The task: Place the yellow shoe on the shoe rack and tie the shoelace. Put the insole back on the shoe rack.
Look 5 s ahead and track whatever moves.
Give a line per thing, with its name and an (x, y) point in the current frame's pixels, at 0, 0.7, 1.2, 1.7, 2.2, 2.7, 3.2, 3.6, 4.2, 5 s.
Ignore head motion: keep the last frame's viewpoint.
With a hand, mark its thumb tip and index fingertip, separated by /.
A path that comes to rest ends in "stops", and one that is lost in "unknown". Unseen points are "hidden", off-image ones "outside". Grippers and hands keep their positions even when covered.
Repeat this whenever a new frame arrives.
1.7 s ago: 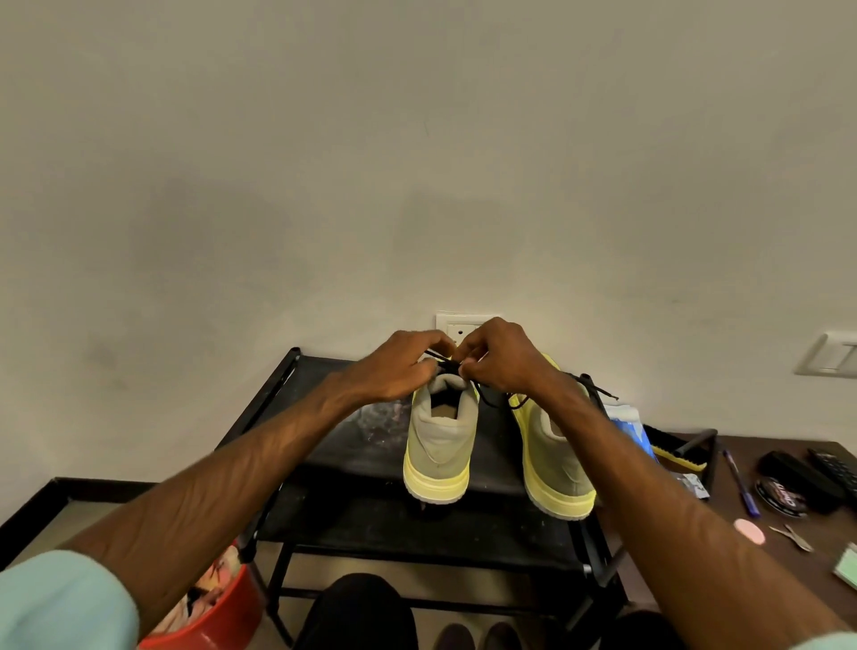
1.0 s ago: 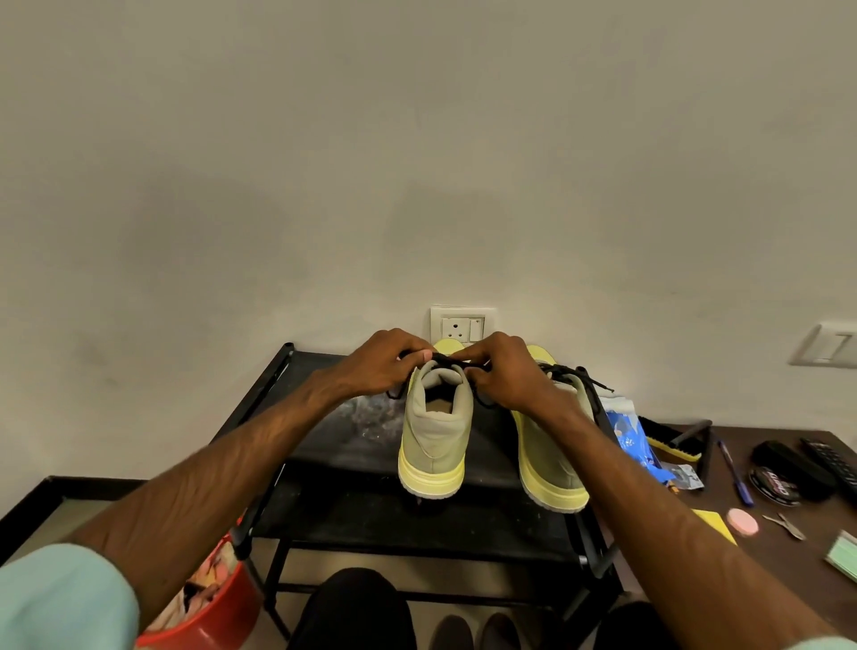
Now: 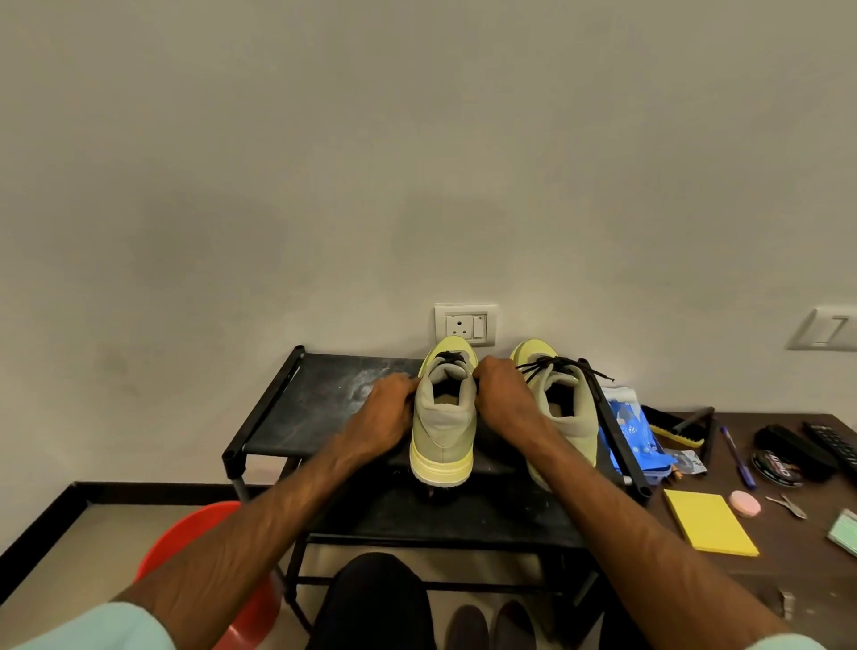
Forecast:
yellow and grey sneaker: (445, 413) (445, 409) (449, 409) (449, 405) (445, 413) (259, 422) outside outside outside outside
yellow and grey sneaker: (558, 409) (558, 409) (569, 439) (564, 436) (537, 444) (295, 478) outside outside outside outside
left hand: (423, 394)/(438, 395) (409, 392)/(412, 399) (446, 431)/(448, 406) (464, 450)/(445, 415) (463, 462)/(432, 430) (242, 530)/(195, 509) outside outside outside (283, 594)/(272, 609)
right hand: (483, 383)/(481, 386) (493, 386)/(487, 387) (542, 418)/(556, 414) (547, 453)/(564, 421) (521, 448)/(544, 428) (285, 499)/(307, 467) outside outside outside (291, 583)/(282, 588)

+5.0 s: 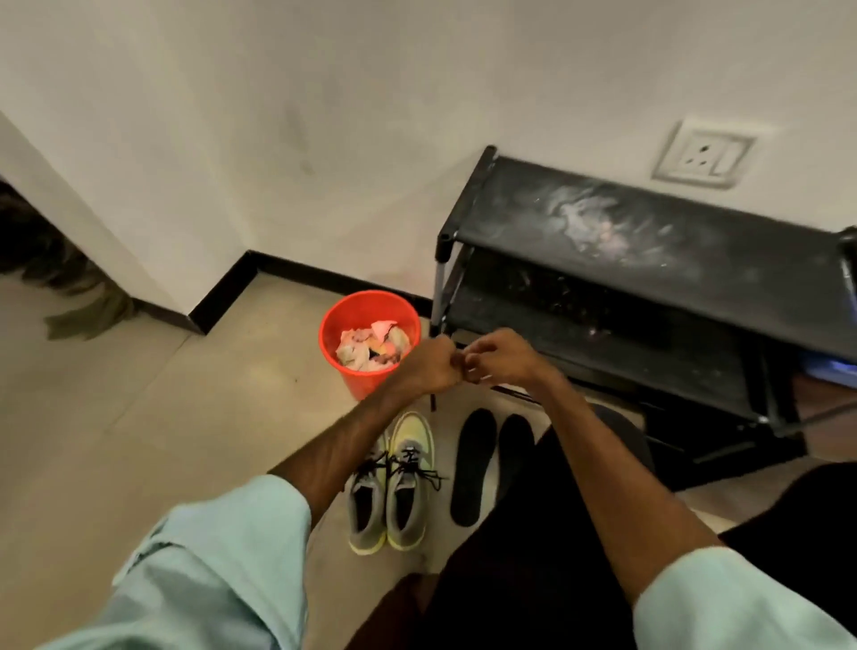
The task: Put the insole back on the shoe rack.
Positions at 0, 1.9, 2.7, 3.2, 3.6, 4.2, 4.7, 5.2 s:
grey-brown insole: hidden hidden hidden (589, 428) (591, 403) (610, 348) (602, 354) (609, 353)
grey-brown insole: hidden hidden hidden (630, 399) (632, 410) (635, 362) (635, 372) (640, 368)

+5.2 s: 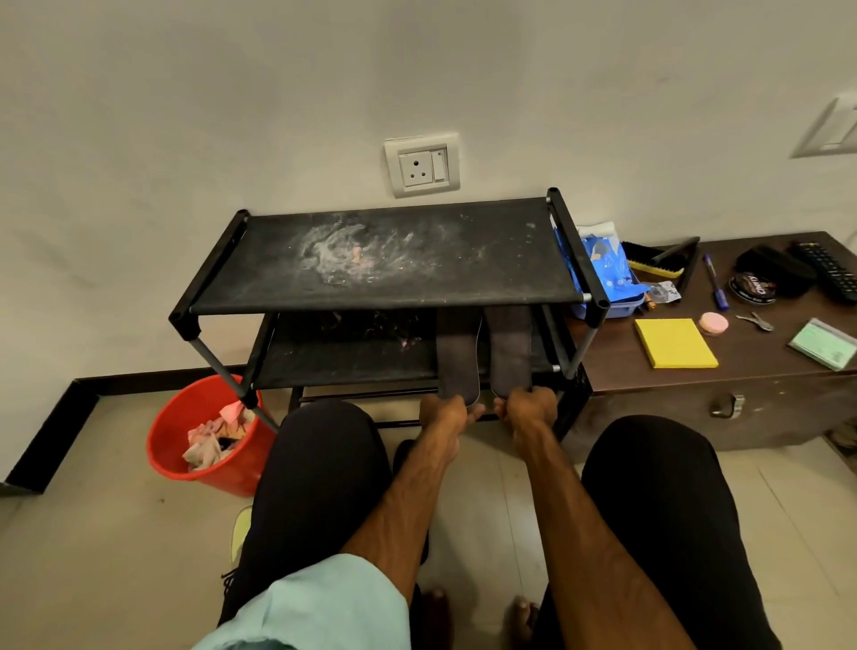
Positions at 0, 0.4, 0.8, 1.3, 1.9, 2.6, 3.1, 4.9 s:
left hand: (458, 404)/(449, 397) (467, 403)/(464, 393) (465, 398)/(465, 391) (462, 381)/(468, 385) (462, 372)/(470, 384) (460, 374)/(473, 386) (462, 382)/(474, 393) unknown
right hand: (517, 395)/(515, 394) (517, 393)/(516, 390) (517, 386)/(513, 385) (517, 386)/(510, 384) (520, 372)/(507, 379) (520, 376)/(503, 387) (521, 381)/(503, 394) unknown

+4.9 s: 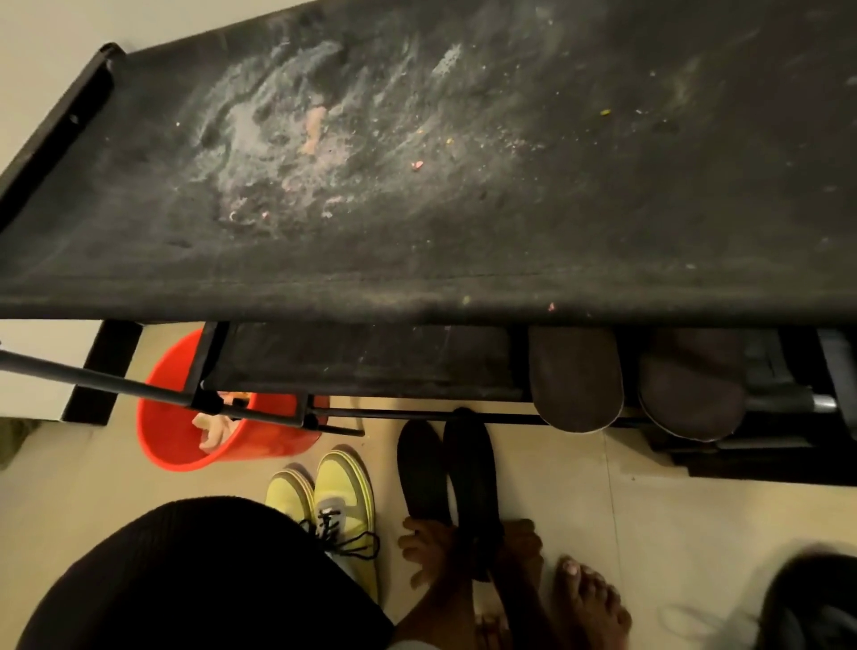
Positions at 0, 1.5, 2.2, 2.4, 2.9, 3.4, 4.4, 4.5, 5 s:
black insole: hidden (407, 425) (301, 324) (313, 324) (335, 322) (337, 330) (339, 316) stops
black insole: hidden (525, 596) (380, 405) (364, 380) (392, 345) (382, 355) (378, 353) (378, 354) (372, 355)

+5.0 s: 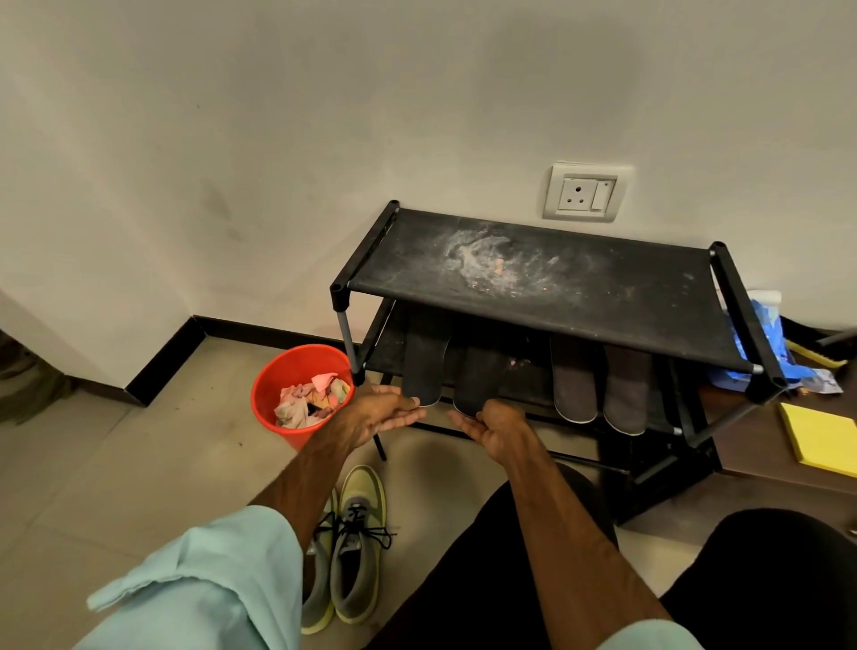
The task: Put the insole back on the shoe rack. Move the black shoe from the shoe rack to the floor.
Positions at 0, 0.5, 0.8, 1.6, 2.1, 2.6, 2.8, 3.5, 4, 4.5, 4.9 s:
black sneaker: hidden hidden hidden outside outside outside (733, 646) outside (684, 253) (612, 288) (602, 275)
black sneaker: hidden hidden hidden outside outside outside outside outside (750, 252) (674, 292) (664, 290)
left hand: (419, 405)/(418, 400) (432, 455)/(421, 467) (519, 425)/(500, 443) outside unknown
right hand: (476, 416)/(474, 407) (485, 412)/(486, 403) (558, 404)/(553, 405) outside unknown

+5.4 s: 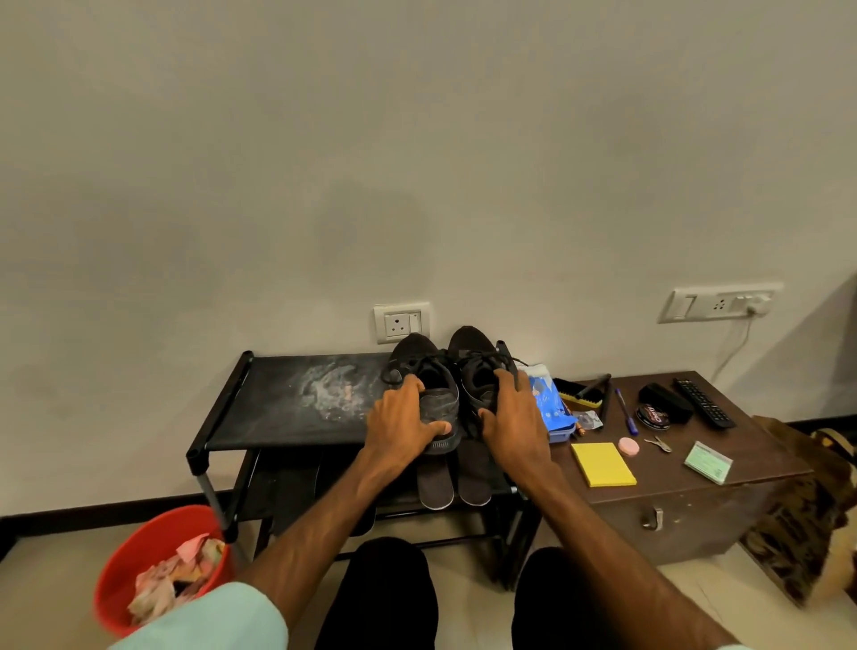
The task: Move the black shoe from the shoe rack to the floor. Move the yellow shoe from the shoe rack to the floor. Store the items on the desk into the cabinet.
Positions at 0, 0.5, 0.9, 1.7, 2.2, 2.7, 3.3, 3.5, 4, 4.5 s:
yellow and grey sneaker: hidden outside outside outside outside outside (264, 427) (273, 405) (279, 403) (301, 425)
yellow and grey sneaker: outside outside outside outside outside (79, 559) (333, 420) (335, 401) (339, 407) (371, 425)
left hand: (453, 425)/(421, 388) (294, 471)/(286, 464) outside unknown
right hand: (484, 413)/(497, 375) (301, 495)/(288, 490) outside unknown

